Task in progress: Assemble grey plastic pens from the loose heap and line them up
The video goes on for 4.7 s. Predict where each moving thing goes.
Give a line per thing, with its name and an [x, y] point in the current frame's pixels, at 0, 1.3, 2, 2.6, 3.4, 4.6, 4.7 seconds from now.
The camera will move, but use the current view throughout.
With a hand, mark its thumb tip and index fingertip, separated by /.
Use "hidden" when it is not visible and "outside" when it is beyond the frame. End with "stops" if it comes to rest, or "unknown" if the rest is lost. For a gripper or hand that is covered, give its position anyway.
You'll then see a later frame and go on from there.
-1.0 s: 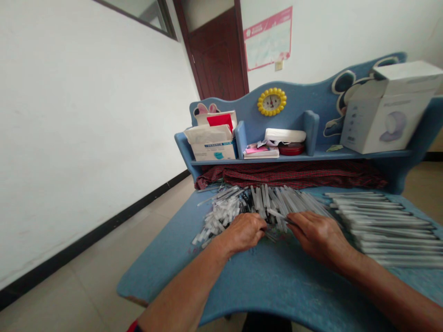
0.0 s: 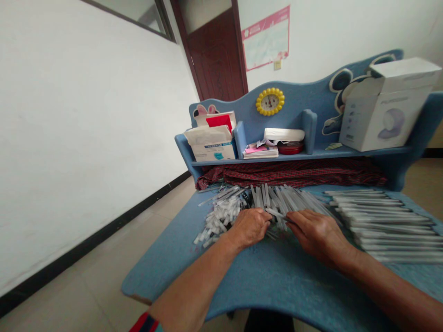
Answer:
left hand: [268, 224]/[269, 226] [260, 208]/[263, 203] [265, 207]/[261, 205] [268, 210]/[263, 207] [267, 209]/[265, 208] [266, 213]/[264, 213] [265, 214]/[265, 212]
right hand: [291, 223]/[286, 221] [291, 223]/[286, 223] [290, 226]/[289, 229] [291, 226]/[290, 230] [290, 228]/[288, 232] stops

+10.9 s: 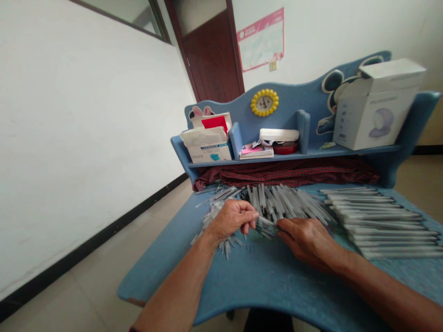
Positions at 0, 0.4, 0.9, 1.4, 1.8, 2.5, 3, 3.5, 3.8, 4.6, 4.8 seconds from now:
grey plastic pen: [273, 223] [273, 223] [274, 223] [274, 223] [274, 223] [274, 224] [274, 225] [273, 225] [273, 223] [291, 207] [292, 204]
left hand: [260, 214]/[257, 221] [260, 216]/[258, 219] [253, 209]/[250, 214] [238, 207]/[237, 212] [237, 214]/[242, 215] [238, 223]/[240, 223] [226, 222]/[229, 226] [231, 224]/[232, 226] [237, 215]/[237, 216] [263, 228]/[266, 211] [265, 231]/[271, 208]
right hand: [283, 232]/[283, 237] [283, 232]/[284, 237] [284, 231]/[284, 236] [283, 232]/[284, 236] [283, 231]/[284, 235] [283, 233]/[285, 236] [284, 234]/[285, 237] [283, 234]/[284, 237] [282, 232]/[280, 233] [286, 211]/[285, 213] [287, 209]/[286, 208]

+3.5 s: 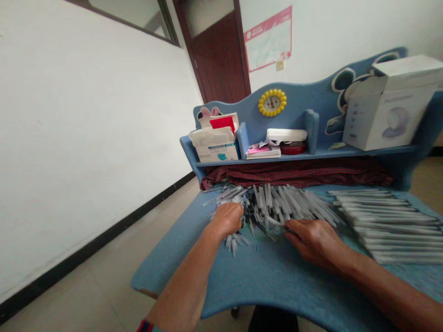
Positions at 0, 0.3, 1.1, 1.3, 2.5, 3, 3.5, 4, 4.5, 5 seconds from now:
grey plastic pen: [280, 224] [281, 222] [298, 205] [298, 202] [294, 212] [295, 210] [295, 209] [287, 208] [295, 213] [408, 258]
left hand: [238, 221]/[239, 224] [244, 213]/[244, 214] [270, 226]/[273, 210] [272, 229]/[278, 207] [286, 232]/[284, 235] [283, 229]/[280, 238] [283, 229]/[278, 237] [276, 222]/[273, 228] [281, 222]/[277, 224] [275, 218]/[273, 221]
right hand: [290, 233]/[291, 236] [289, 231]/[286, 232] [294, 210]/[293, 212] [295, 207]/[294, 207] [292, 213]/[295, 211] [295, 209]/[295, 209] [294, 208]/[293, 210] [289, 215]/[292, 224] [310, 214]/[305, 216] [434, 263]/[422, 263]

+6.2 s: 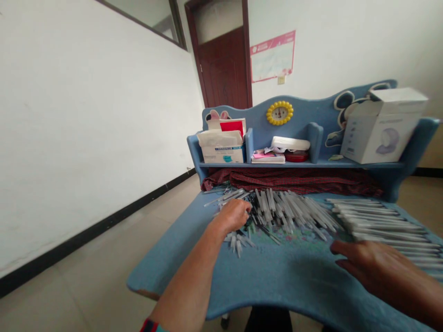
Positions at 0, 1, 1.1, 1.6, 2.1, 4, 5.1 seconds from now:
left hand: [247, 216]/[250, 216] [268, 214]/[267, 214] [268, 214]/[266, 215] [270, 215]/[269, 211] [266, 211]/[265, 210] [274, 232]/[272, 238] [250, 184]/[244, 174]

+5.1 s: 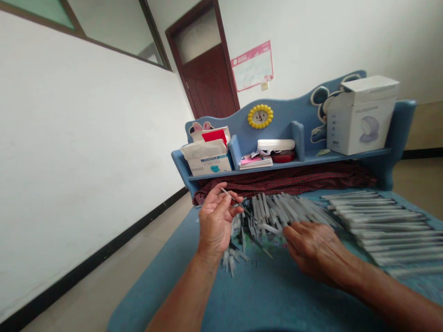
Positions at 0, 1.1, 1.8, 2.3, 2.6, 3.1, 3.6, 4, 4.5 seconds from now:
thin pen ink refill: [234, 199] [265, 216] hidden hidden hidden hidden hidden hidden hidden
small dark pen tip: hidden hidden hidden hidden [248, 217] [257, 213] [262, 214] stops
left hand: [231, 196]/[226, 185] [262, 216]/[266, 214] [244, 225]/[246, 227] [247, 227]/[247, 229] [248, 217]/[249, 218] [258, 216]/[257, 213] [263, 217]/[261, 214] stops
right hand: [292, 240]/[292, 246] [292, 233]/[292, 239] [291, 234]/[289, 235] [291, 237]/[288, 240] [291, 237]/[290, 244] [292, 238]/[291, 246] [291, 238]/[292, 247] [290, 239]/[291, 248] [289, 244]/[285, 247]

